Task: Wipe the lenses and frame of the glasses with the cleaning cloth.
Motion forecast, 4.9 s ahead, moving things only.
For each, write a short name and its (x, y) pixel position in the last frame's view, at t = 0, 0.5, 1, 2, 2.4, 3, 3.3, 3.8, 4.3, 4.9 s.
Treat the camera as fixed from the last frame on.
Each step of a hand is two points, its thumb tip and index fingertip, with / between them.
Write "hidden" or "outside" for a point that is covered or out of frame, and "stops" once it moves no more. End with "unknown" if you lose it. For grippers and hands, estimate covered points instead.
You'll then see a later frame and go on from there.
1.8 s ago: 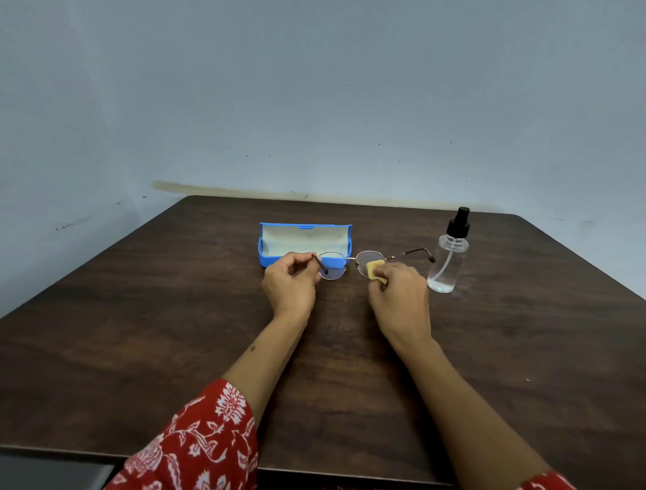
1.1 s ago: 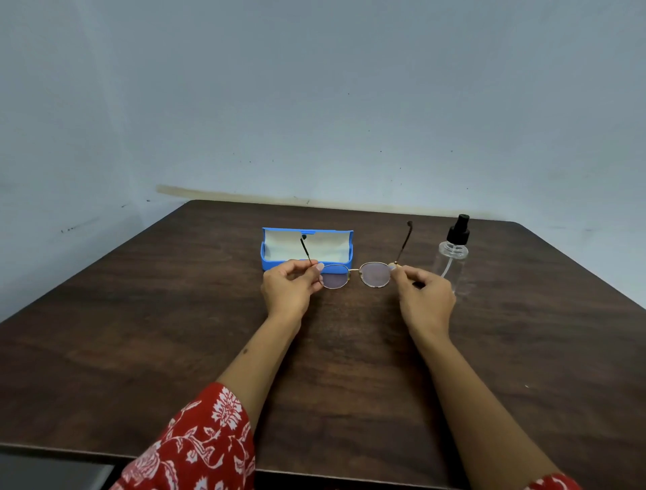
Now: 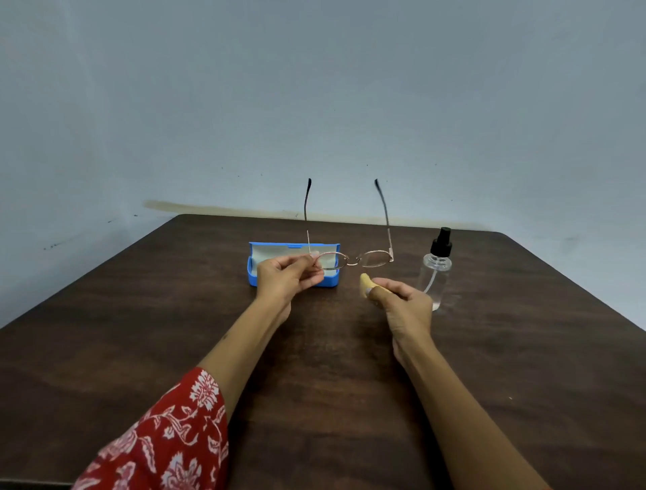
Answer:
thin metal-framed glasses: (352, 260) (347, 256) (342, 252) (342, 257) (342, 260) (341, 260) (336, 258) (339, 263) (336, 260) (333, 252)
yellow cleaning cloth: (368, 286) (361, 279) (318, 259) (331, 259) (330, 258) (319, 251) (327, 251) (313, 253) (311, 268) (329, 249)
left hand: (316, 255)/(317, 259) (311, 252)/(310, 257) (305, 256)/(307, 259) (306, 258)/(308, 264) (306, 260)/(308, 264) (301, 261)/(304, 265) (297, 260)/(301, 264) (298, 263)/(302, 267) (296, 261)/(298, 264) (293, 253)/(295, 258)
right hand: (364, 289)/(370, 280) (359, 285)/(370, 267) (326, 263)/(318, 253) (339, 271)/(334, 257) (335, 271)/(331, 259) (326, 271)/(318, 257) (333, 270)/(324, 253) (321, 272)/(312, 257) (319, 281)/(307, 270) (336, 264)/(328, 253)

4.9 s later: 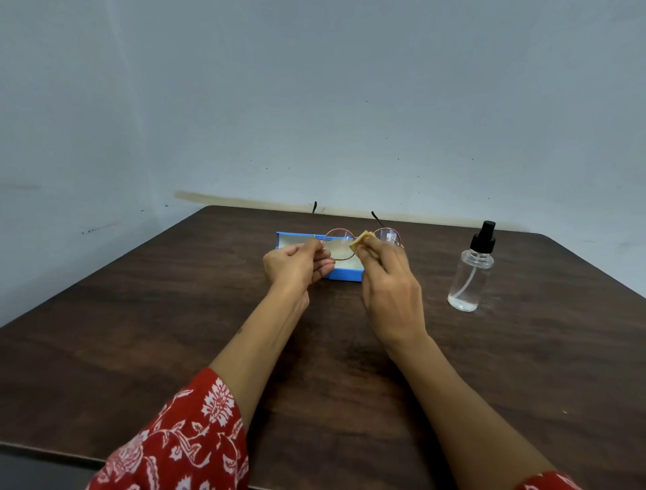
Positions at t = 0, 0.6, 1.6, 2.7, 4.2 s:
yellow cleaning cloth: (361, 239) (360, 245) (365, 243) (397, 240) (375, 242)
right hand: (369, 255)/(360, 245) (365, 264)/(359, 246) (375, 266)/(370, 239) (400, 260)/(398, 235) (380, 265)/(373, 242)

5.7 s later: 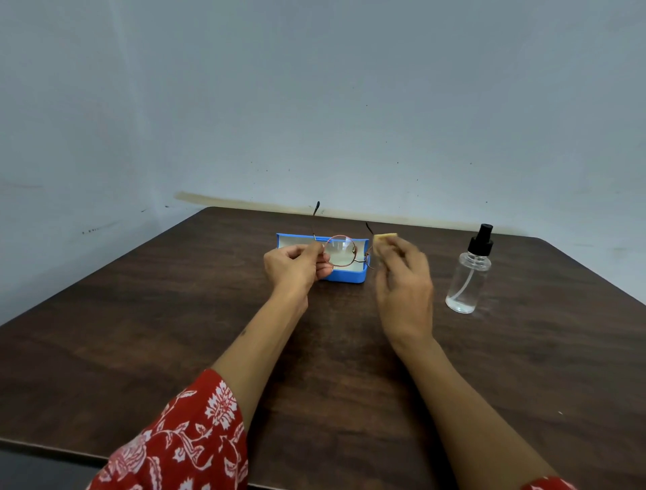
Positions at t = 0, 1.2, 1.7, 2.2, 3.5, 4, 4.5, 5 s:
thin metal-framed glasses: (360, 253) (362, 250) (362, 251) (361, 251) (359, 250) (358, 248) (357, 247) (354, 241)
yellow cleaning cloth: (383, 242) (394, 244) (374, 243) (365, 242) (376, 239) (394, 238) (388, 246) (371, 254)
right hand: (383, 265)/(378, 240) (395, 267)/(391, 241) (381, 268)/(372, 243) (375, 271)/(363, 244) (378, 267)/(368, 246) (391, 263)/(385, 241) (388, 269)/(382, 250) (376, 276)/(369, 262)

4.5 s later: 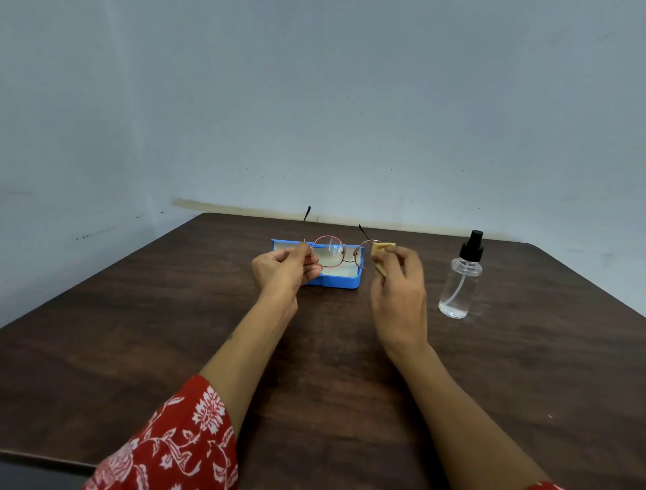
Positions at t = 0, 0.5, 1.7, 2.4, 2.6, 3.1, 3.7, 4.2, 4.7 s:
thin metal-framed glasses: (350, 253) (347, 247) (348, 283) (354, 295) (353, 299) stops
yellow cleaning cloth: (381, 252) (364, 260) (383, 276) (391, 283) (405, 268) (406, 259) (395, 279) (397, 279) (399, 276)
left hand: (309, 249)/(312, 251) (307, 248)/(310, 248) (311, 261)/(308, 254) (318, 283)/(317, 276) (316, 285)/(318, 283) (319, 289)/(320, 286) stops
right hand: (382, 274)/(375, 256) (369, 281)/(362, 268) (389, 283)/(391, 266) (387, 287)/(396, 273) (400, 270)/(410, 258) (403, 259)/(411, 249) (393, 276)/(397, 270) (394, 272)/(395, 270) (401, 265)/(403, 266)

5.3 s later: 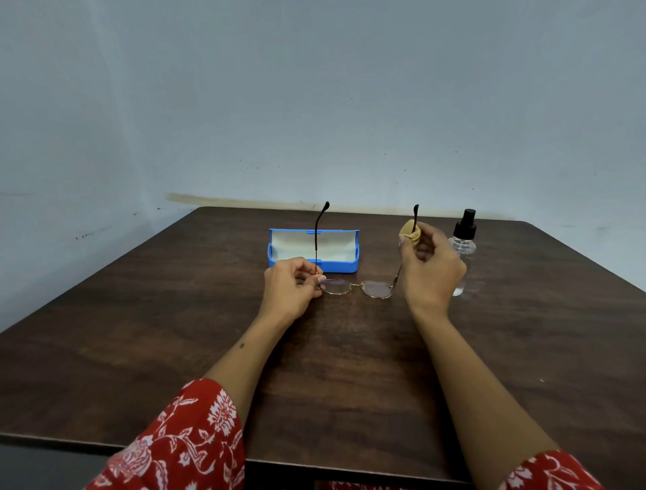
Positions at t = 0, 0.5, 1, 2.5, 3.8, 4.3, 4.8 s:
yellow cleaning cloth: (410, 232) (407, 240) (403, 244) (406, 232) (386, 196) (319, 249) (321, 254)
right hand: (406, 234)/(412, 222) (404, 240)/(409, 230) (401, 241)/(407, 235) (405, 227)/(406, 226) (381, 201)/(388, 188) (313, 255)/(316, 244) (317, 260)/(321, 246)

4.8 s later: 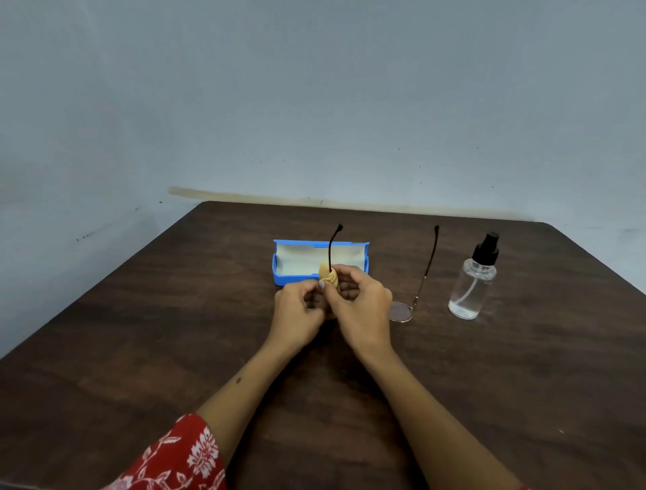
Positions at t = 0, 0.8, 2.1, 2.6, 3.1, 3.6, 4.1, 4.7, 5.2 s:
right hand: (324, 281)/(328, 266) (334, 282)/(338, 258) (327, 276)/(329, 256) (327, 274)/(329, 254) (327, 274)/(328, 254) (325, 280)/(327, 261) stops

